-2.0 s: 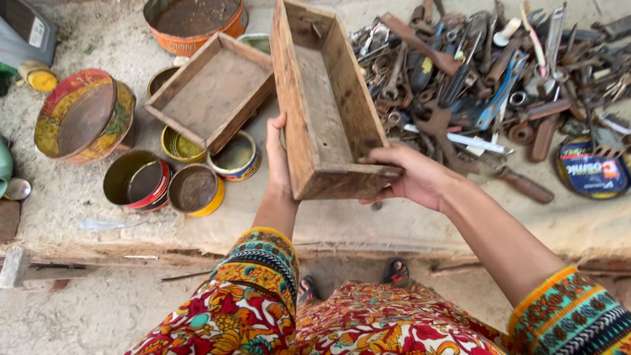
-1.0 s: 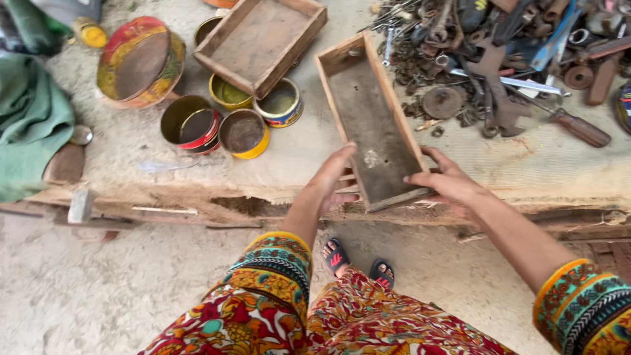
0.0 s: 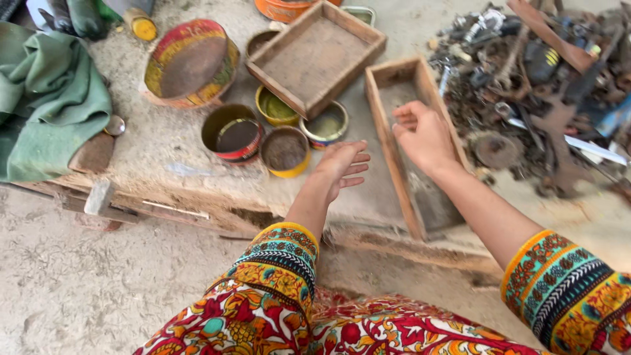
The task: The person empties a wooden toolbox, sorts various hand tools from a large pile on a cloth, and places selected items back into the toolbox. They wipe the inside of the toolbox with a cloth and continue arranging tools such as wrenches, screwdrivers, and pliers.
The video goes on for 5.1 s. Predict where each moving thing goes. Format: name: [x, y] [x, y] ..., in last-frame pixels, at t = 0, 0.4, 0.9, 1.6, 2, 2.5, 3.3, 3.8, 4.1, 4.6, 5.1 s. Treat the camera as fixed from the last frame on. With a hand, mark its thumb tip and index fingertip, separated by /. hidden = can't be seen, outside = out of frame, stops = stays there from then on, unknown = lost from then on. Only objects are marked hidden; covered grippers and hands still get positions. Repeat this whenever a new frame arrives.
long narrow wooden box: [418, 153] [418, 153] [418, 153] [418, 153] [418, 153] [418, 153] [418, 153] [418, 153] [432, 152] [429, 154] [432, 165]
cream rag with red pattern: hidden hidden [297, 38] [289, 31] outside outside [401, 84] [425, 147] [436, 157] [429, 152] [407, 98]
large round orange tin: [291, 8] [291, 8] outside outside outside stops
left hand: [364, 144]/[362, 146] [301, 55]/[304, 59] [285, 33]/[276, 41] [277, 27]/[279, 42] outside outside [372, 90]/[391, 100] [417, 149]/[410, 131] [405, 141]/[395, 99] [409, 159]/[389, 94] [408, 163]/[388, 101]
right hand: [396, 128]/[396, 114] [335, 61]/[333, 57] [323, 23]/[325, 15] [311, 32]/[312, 25] [301, 6]/[305, 12] outside/[307, 28] [432, 67]/[430, 64] [431, 145]/[435, 129] [441, 175]/[430, 141] [439, 187]/[433, 157] [413, 132]/[410, 112]

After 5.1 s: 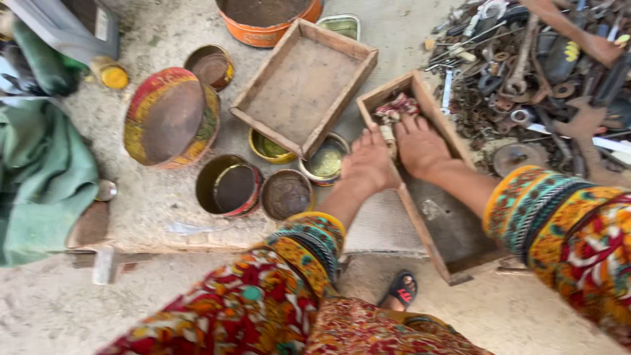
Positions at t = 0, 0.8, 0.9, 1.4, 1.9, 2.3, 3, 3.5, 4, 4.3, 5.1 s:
long narrow wooden box: [434, 179] [439, 176] [438, 173] [443, 172] [429, 168] [426, 170] [434, 167] [432, 172] [427, 173] [427, 175] [436, 157]
cream rag with red pattern: [394, 116] [396, 116] [400, 129] [395, 111] [436, 167] [414, 134] [444, 202] [463, 211] [452, 218] [411, 170] [415, 153]
left hand: [407, 191]/[374, 122] [409, 189]/[377, 114] [405, 189]/[375, 115] [406, 188]/[373, 113] [405, 187]/[374, 110] [410, 187]/[378, 111] [409, 186]/[375, 109] [409, 188]/[375, 111] [408, 189]/[374, 111] [404, 186]/[371, 111] [410, 183]/[380, 108]
right hand: [408, 147]/[401, 124] [410, 157]/[393, 121] [414, 176]/[396, 144] [409, 157]/[388, 121] [445, 202]/[439, 182] [415, 153]/[411, 121] [447, 222]/[437, 210] [480, 238]/[481, 221] [466, 213]/[450, 206] [416, 174]/[400, 142] [420, 156]/[412, 129]

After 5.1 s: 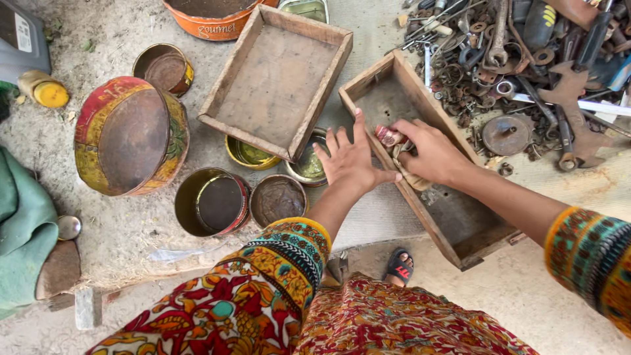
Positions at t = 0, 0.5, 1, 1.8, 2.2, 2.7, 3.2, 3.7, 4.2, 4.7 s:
long narrow wooden box: [430, 163] [424, 166] [414, 166] [423, 169] [434, 143] outside outside outside outside outside
cream rag with red pattern: [399, 150] [378, 132] [443, 229] [448, 236] [480, 257] outside outside outside outside outside
left hand: [400, 183]/[356, 110] [396, 185]/[351, 113] [387, 186]/[342, 112] [446, 204]/[421, 203] [454, 202]/[403, 185] [480, 291]/[468, 215] outside outside outside outside
right hand: [404, 153]/[392, 126] [399, 148]/[373, 123] [446, 234]/[435, 221] [446, 277]/[445, 235] [447, 282]/[478, 248] outside outside outside outside outside

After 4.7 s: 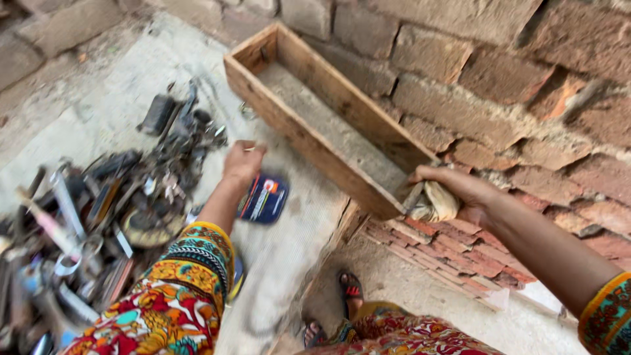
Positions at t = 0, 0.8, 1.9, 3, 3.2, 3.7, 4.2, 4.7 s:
long narrow wooden box: [330, 123] [302, 108] [301, 107] hidden hidden hidden hidden hidden
cream rag with red pattern: [432, 201] [398, 173] [336, 221] outside outside outside outside outside
left hand: [265, 147]/[252, 145] [238, 157]/[237, 142] [268, 225]/[252, 212] outside outside outside outside outside
right hand: [414, 177]/[411, 182] [382, 149]/[380, 158] [336, 178]/[324, 205] outside outside outside outside outside

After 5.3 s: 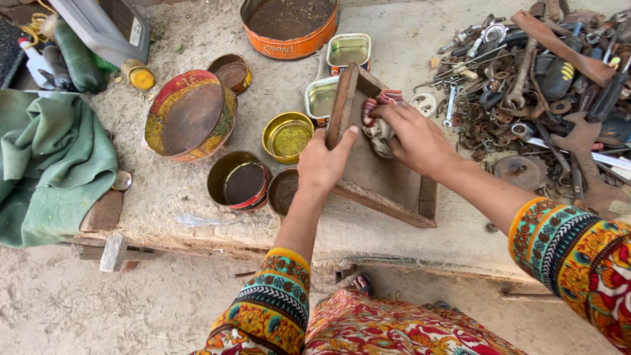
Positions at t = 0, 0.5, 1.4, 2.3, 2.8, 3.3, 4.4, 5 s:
shallow wooden tray: [383, 148] [383, 148] [380, 152] [376, 155] [383, 154] [381, 151] [377, 146] [451, 112]
cream rag with red pattern: [380, 123] [415, 151] [409, 148] [412, 172] [369, 130] [365, 172] [407, 157] [495, 214]
left hand: [354, 129]/[325, 130] [356, 129]/[331, 133] [357, 127]/[329, 130] [353, 128]/[326, 134] [335, 123]/[327, 130] [334, 123]/[326, 135] [352, 150]/[318, 131] [394, 176]/[396, 125]
right hand: [398, 138]/[378, 113] [418, 161]/[425, 130] [418, 155]/[418, 130] [420, 176]/[413, 141] [368, 117]/[361, 105] [379, 191]/[362, 181] [422, 158]/[412, 131] [506, 210]/[494, 202]

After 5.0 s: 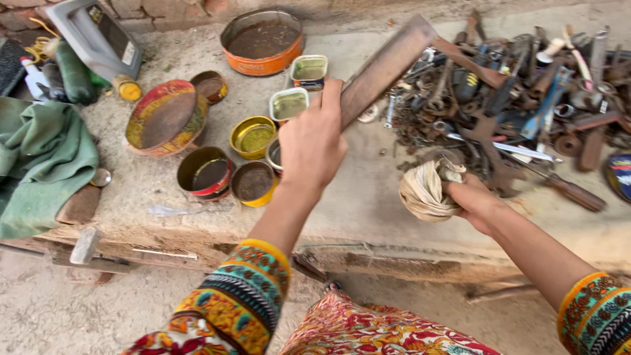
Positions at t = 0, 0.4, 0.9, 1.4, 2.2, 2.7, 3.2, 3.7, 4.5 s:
shallow wooden tray: [370, 84] [391, 197] [442, 251] [325, 156] [313, 135] [354, 195] [358, 181] [316, 140] [316, 140]
cream rag with red pattern: [430, 189] [480, 227] [493, 252] [428, 218] [390, 196] [416, 284] [371, 260] [362, 218] [230, 50]
left hand: [333, 133]/[332, 93] [341, 200]/[368, 181] [371, 251]/[390, 232] [292, 196]/[273, 177] [278, 162]/[269, 141] [319, 152]/[320, 157] [312, 134]/[303, 140] [329, 161]/[329, 171] [298, 143]/[308, 151]
right hand: [436, 184]/[429, 180] [493, 230]/[484, 224] [507, 252]/[496, 249] [439, 213]/[430, 211] [384, 174]/[389, 186] [408, 237]/[415, 252] [380, 227]/[377, 243] [350, 160]/[355, 185] [429, 244]/[414, 249]

